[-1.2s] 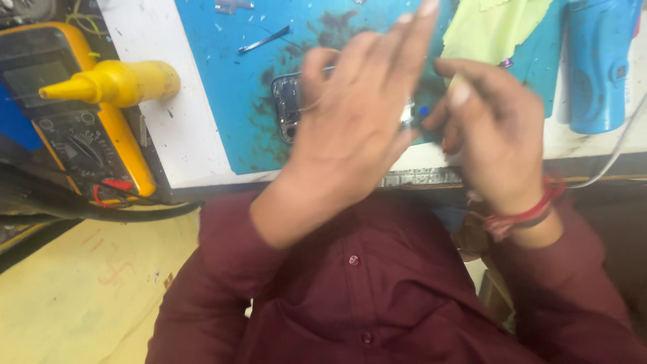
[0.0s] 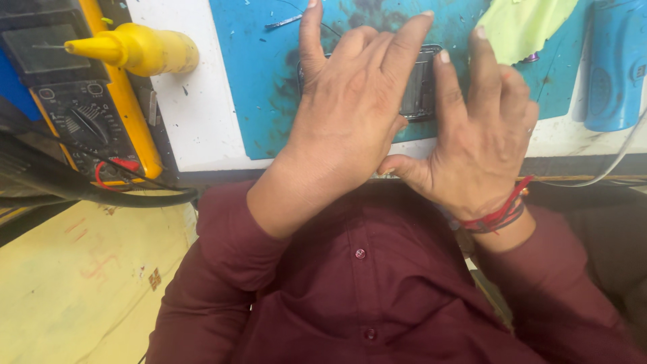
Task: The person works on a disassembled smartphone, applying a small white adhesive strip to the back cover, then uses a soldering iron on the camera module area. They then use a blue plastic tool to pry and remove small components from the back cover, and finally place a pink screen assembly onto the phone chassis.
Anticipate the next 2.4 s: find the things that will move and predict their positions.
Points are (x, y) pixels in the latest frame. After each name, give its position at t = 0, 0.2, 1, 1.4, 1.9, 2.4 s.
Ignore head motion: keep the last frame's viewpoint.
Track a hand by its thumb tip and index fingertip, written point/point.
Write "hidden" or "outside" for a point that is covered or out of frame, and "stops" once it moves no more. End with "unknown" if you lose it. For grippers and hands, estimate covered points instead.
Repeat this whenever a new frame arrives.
disassembled smartphone chassis: (371, 86) (371, 86) (371, 86) (371, 86) (365, 83) (354, 64)
left hand: (404, 117)/(422, 6) (402, 119)/(419, 11) (402, 131)/(430, 17) (397, 121)/outside (369, 112)/(418, 25) (395, 140)/(389, 104)
right hand: (374, 160)/(446, 55) (371, 160)/(446, 46) (400, 187)/(451, 126) (361, 193)/(440, 70) (394, 156)/(435, 77) (429, 68)/(443, 69)

